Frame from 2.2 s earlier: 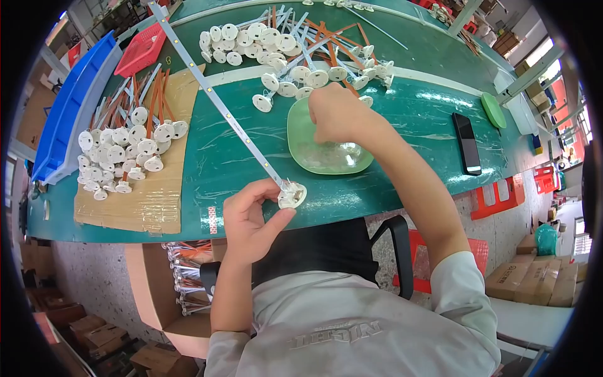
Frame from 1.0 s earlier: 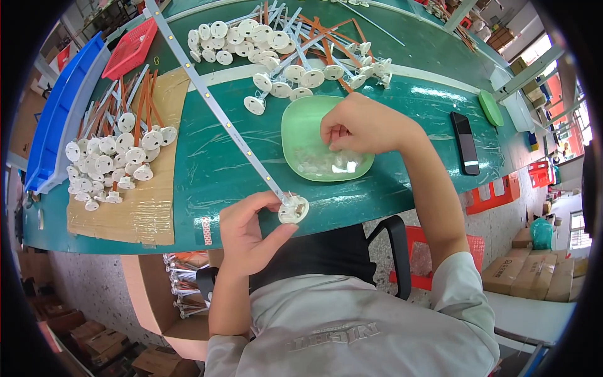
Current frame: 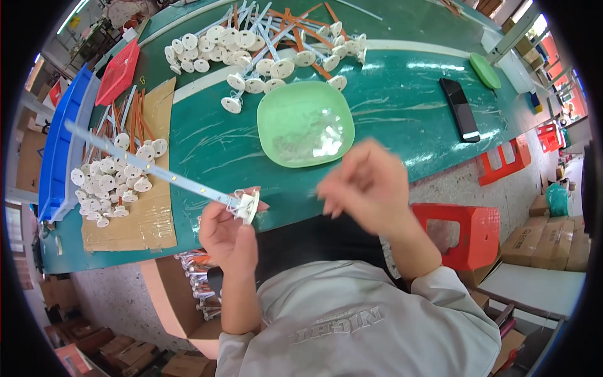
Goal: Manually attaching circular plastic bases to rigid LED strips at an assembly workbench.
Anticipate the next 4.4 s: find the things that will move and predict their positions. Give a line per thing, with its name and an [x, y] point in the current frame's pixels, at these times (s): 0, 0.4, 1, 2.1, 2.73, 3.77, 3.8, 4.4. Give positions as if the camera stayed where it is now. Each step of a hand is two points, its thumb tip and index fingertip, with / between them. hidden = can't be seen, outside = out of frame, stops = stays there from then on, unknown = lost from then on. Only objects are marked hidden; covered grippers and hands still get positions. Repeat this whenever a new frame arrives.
LED strip with round white base: [170, 176] [189, 224] [189, 230] [206, 290] [228, 292] [235, 287] [235, 286] [56, 196]
left hand: [246, 226]/[224, 198] [247, 292]/[227, 223] [231, 293]/[214, 229] [265, 278]/[230, 244] [293, 291]/[262, 248] [308, 295]/[278, 253] [308, 294]/[278, 253] [110, 204]/[117, 204]
right hand: [321, 187]/[340, 177] [287, 254]/[317, 245] [293, 259]/[294, 241] [309, 239]/[309, 238] [307, 261]/[304, 258] [310, 264]/[310, 262] [310, 264]/[310, 262] [345, 190]/[346, 186]

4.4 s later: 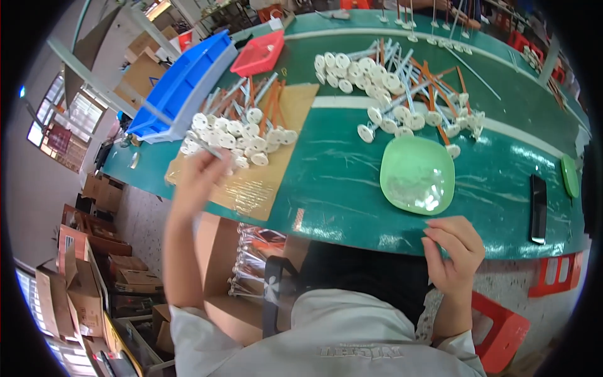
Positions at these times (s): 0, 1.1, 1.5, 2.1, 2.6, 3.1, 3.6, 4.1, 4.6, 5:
LED strip with round white base: hidden hidden [438, 129] [372, 171] [297, 140] [284, 148] [288, 145] [262, 194] [296, 215] [287, 234]
left hand: [225, 157]/[230, 161] [316, 186]/[316, 184] [326, 201]/[324, 200] [378, 268]/[391, 236] [358, 215]/[357, 185] [361, 224]/[354, 186] [364, 224]/[356, 187] [356, 238]/[339, 204] [339, 312]/[345, 247] [309, 334]/[319, 266]
right hand: [428, 239]/[431, 235] [417, 117]/[415, 107] [464, 167]/[458, 155] [402, 268]/[394, 258] [410, 191]/[406, 183] [410, 179]/[406, 171] [406, 181]/[401, 175] [409, 250]/[410, 247] [362, 274]/[374, 271] [359, 287]/[365, 283]

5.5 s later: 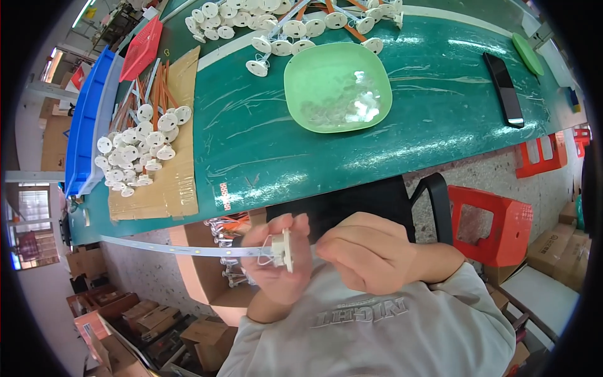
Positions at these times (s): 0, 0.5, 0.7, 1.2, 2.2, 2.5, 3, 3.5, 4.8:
LED strip with round white base: [203, 252] [220, 251] [220, 251] [216, 239] hidden hidden hidden hidden hidden
LED strip with round white base: hidden hidden hidden hidden hidden hidden [396, 93] [289, 127] [223, 112]
left hand: [293, 283]/[258, 230] [305, 275]/[269, 225] [311, 286]/[288, 236] [296, 284]/[285, 227] [128, 190]/[126, 178] [259, 175]/[257, 167] [358, 221]/[369, 190] [336, 245]/[343, 199] [265, 163]/[265, 132]
right hand: [335, 240]/[329, 242] [323, 240]/[318, 235] [328, 246]/[320, 244] [312, 251]/[307, 253] [396, 29]/[387, 18] [388, 28]/[380, 15] [427, 186]/[436, 173] [357, 233]/[356, 232] [357, 72]/[346, 66]

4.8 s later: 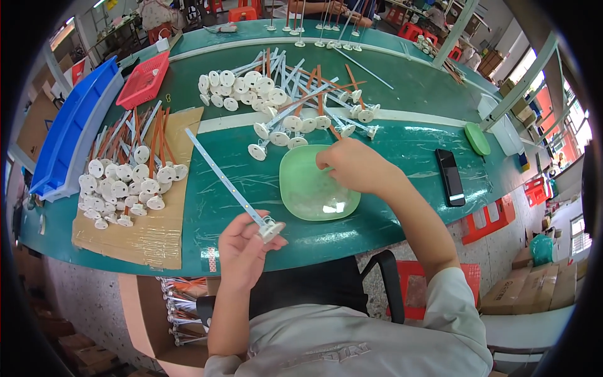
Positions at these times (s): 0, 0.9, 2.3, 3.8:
LED strip with round white base: [229, 186] [217, 267] [239, 294] [105, 146]
left hand: [259, 237]/[261, 211] [296, 298]/[270, 250] [305, 318]/[278, 283] [107, 168]/[94, 157]
right hand: [335, 170]/[327, 163] [321, 278]/[322, 277] [310, 298]/[312, 293] [360, 243]/[370, 242]

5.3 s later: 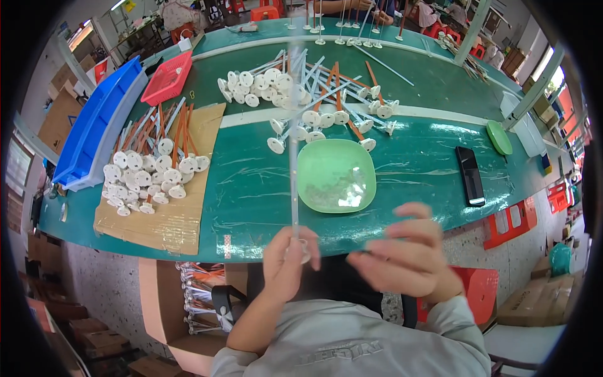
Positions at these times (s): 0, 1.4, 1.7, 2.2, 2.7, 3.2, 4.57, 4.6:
LED strip with round white base: [294, 160] [287, 203] [291, 192] [302, 197] [316, 202] [301, 201] [324, 177] [323, 169]
left hand: [297, 244]/[313, 235] [313, 288]/[323, 262] [318, 294]/[329, 268] [323, 300]/[333, 272] [326, 293]/[340, 271] [325, 275]/[338, 251] [333, 270]/[343, 248] [333, 269]/[343, 248]
right hand: [362, 258]/[359, 258] [327, 276]/[333, 270] [333, 284]/[338, 280] [332, 284]/[336, 274] [330, 290]/[341, 278] [340, 270]/[349, 261] [346, 265]/[350, 263] [347, 264]/[351, 261]

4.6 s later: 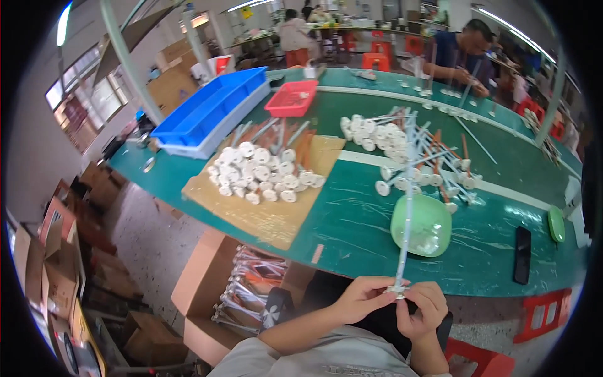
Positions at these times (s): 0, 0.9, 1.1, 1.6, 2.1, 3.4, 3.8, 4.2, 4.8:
LED strip with round white base: [409, 215] [427, 273] [404, 251] [235, 82] [147, 124] [216, 72] [296, 46] [309, 42] [303, 34]
left hand: [392, 295]/[405, 281] [357, 265]/[369, 252] [350, 260]/[354, 245] [249, 103]/[250, 97] [167, 116]/[168, 116] [233, 76]/[237, 78] [307, 52]/[309, 55] [319, 51]/[321, 54] [317, 48]/[318, 48]
right hand: [405, 294]/[410, 290] [449, 287]/[453, 284] [416, 253]/[422, 248] [472, 234]/[485, 214] [462, 254]/[471, 246] [466, 263]/[468, 258] [458, 262]/[461, 260] stops

